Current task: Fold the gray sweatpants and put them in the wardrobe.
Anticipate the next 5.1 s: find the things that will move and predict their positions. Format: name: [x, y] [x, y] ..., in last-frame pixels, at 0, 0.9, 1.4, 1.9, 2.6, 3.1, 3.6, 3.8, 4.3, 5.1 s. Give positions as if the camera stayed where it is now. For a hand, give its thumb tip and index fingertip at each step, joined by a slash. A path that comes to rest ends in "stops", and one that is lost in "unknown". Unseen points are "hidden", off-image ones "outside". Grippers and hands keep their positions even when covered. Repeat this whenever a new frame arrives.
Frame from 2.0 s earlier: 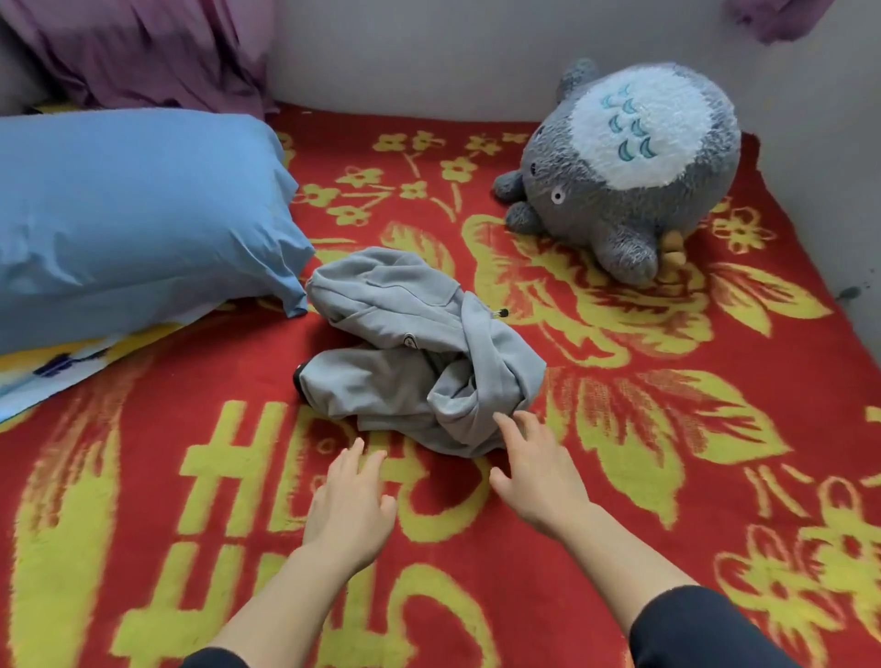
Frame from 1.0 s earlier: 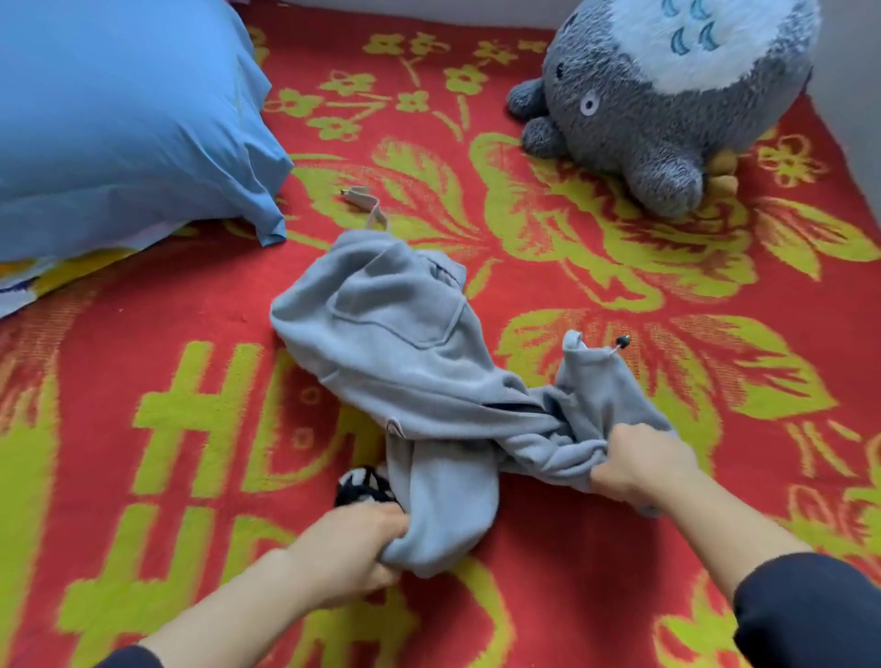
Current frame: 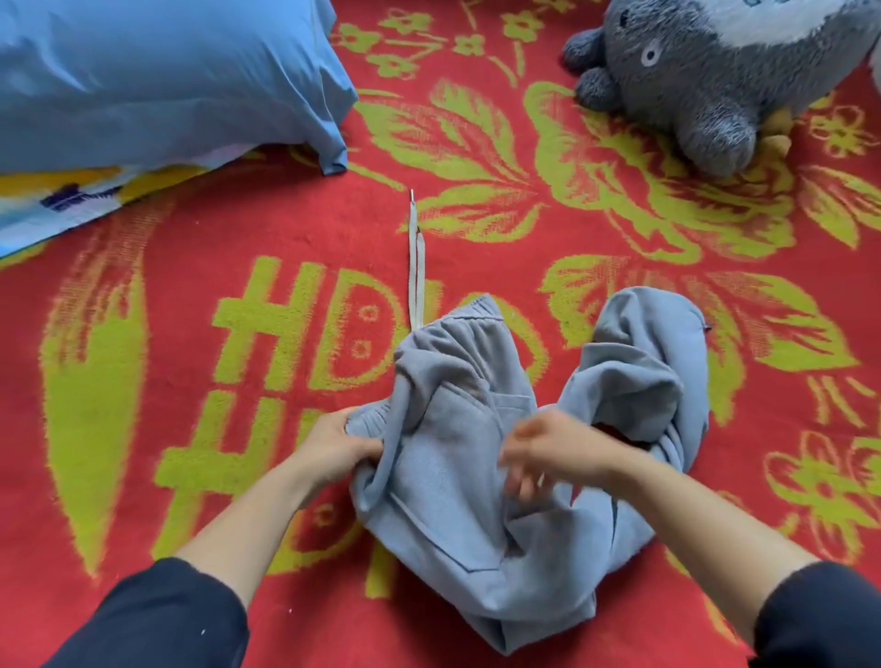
gray sweatpants: [502, 482] [491, 497] outside hidden outside hidden [738, 86] [570, 458] [481, 487] [481, 554]
left hand: [390, 460]/[401, 434] [289, 542]/[305, 490] unknown
right hand: [507, 464]/[505, 477] [557, 389]/[543, 360] unknown

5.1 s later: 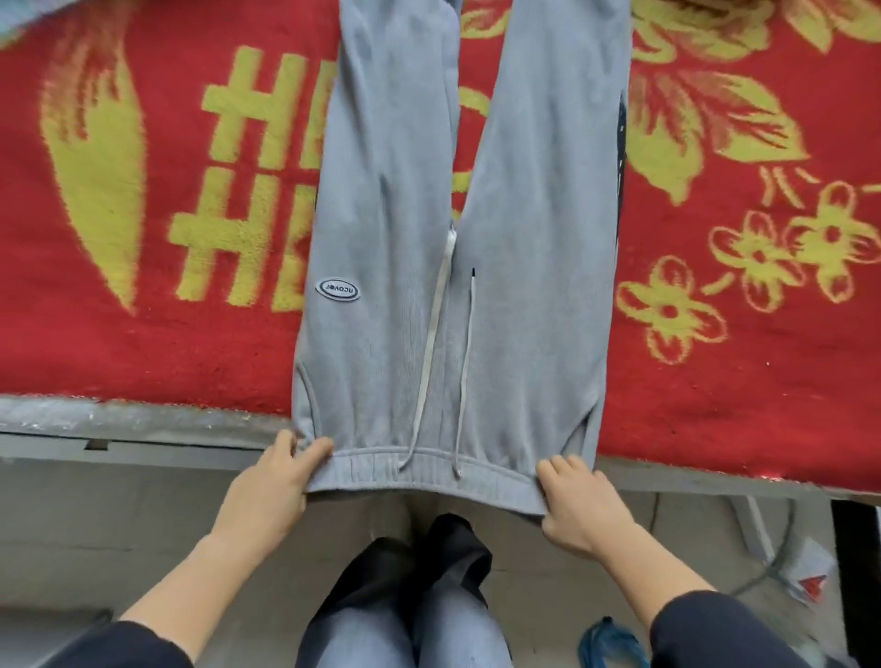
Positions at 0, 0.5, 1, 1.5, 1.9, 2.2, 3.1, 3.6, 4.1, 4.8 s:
gray sweatpants: [457, 262] [471, 243] [483, 241] [472, 249] [403, 216] [386, 195] [416, 170] [408, 134] [393, 142] [398, 210]
left hand: [288, 502]/[325, 453] [440, 399]/[437, 398] [619, 429]/[559, 373] [506, 392]/[509, 371] [315, 379]/[309, 375] [294, 384]/[280, 386] [357, 182]/[352, 142] [351, 122]/[350, 141] [339, 132]/[344, 139] [334, 345]/[315, 328]
right hand: [547, 504]/[544, 484] [577, 365]/[578, 361] [590, 267]/[606, 265] [539, 214]/[554, 201] [373, 151]/[391, 141] [354, 277]/[359, 277] [468, 112]/[473, 127] outside [379, 72]/[382, 38] [418, 313]/[407, 280]

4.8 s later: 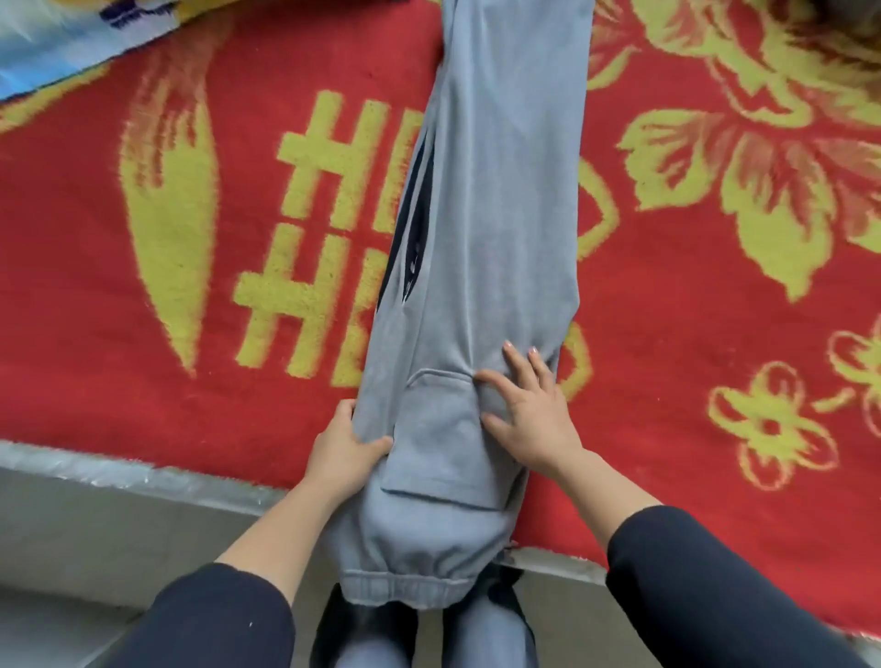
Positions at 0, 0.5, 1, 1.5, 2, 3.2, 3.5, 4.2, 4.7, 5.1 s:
gray sweatpants: [475, 296] [463, 372] [462, 541] [482, 494] [487, 302] [498, 234] [498, 234] [498, 285] [496, 438] [490, 385]
left hand: [391, 439]/[372, 413] [387, 519]/[368, 531] outside [386, 549]/[396, 567] [434, 257]/[448, 238] [417, 355]/[424, 309] [404, 402]/[433, 340] [417, 388]/[421, 383] [381, 480]/[397, 471] [421, 301]/[436, 299]
right hand: [484, 411]/[474, 369] [451, 540]/[462, 543] outside [584, 549]/[546, 591] [565, 290]/[548, 268] [552, 371]/[566, 330] [546, 439]/[547, 355] [532, 420]/[547, 432] [547, 480]/[567, 477] [567, 318]/[571, 317]

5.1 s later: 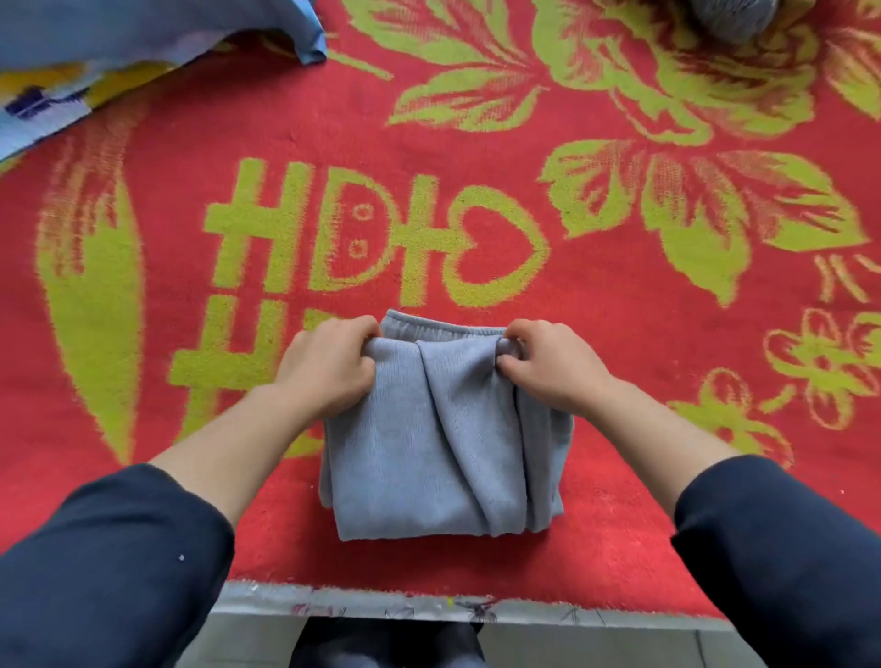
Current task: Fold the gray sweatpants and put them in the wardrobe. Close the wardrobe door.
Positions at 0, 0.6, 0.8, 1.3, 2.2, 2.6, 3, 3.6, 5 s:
gray sweatpants: [443, 430] [442, 442] [439, 464] [434, 622] outside outside outside outside hidden
left hand: [358, 358]/[374, 353] [430, 386]/[424, 313] [405, 417]/[412, 340] [378, 612]/[358, 552] outside outside outside outside unknown
right hand: [506, 354]/[512, 352] [479, 381]/[472, 326] [476, 414]/[476, 380] [457, 572]/[452, 537] outside outside outside outside unknown

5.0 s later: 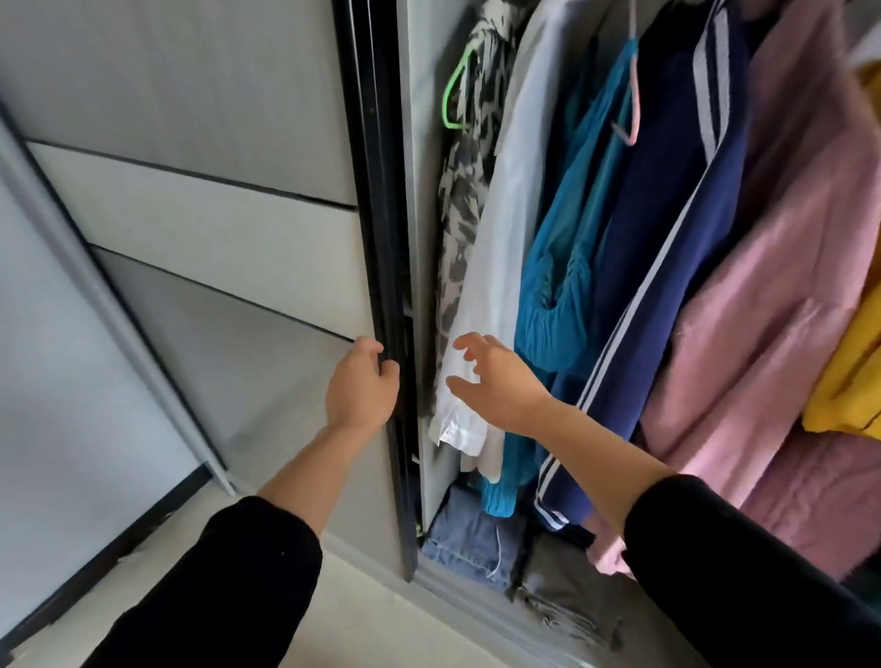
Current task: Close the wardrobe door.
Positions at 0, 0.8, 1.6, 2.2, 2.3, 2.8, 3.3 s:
sliding wardrobe door: [234, 262] [224, 225] [317, 257] [491, 278] [523, 287] [737, 293] [848, 296]
left hand: [384, 361]/[379, 349] [384, 285]/[359, 299] [537, 330]/[509, 342] [719, 396]/[718, 280] [725, 403]/[768, 256] outside outside
right hand: [447, 375]/[451, 341] [354, 177]/[383, 189] [530, 209]/[572, 229] outside outside outside outside

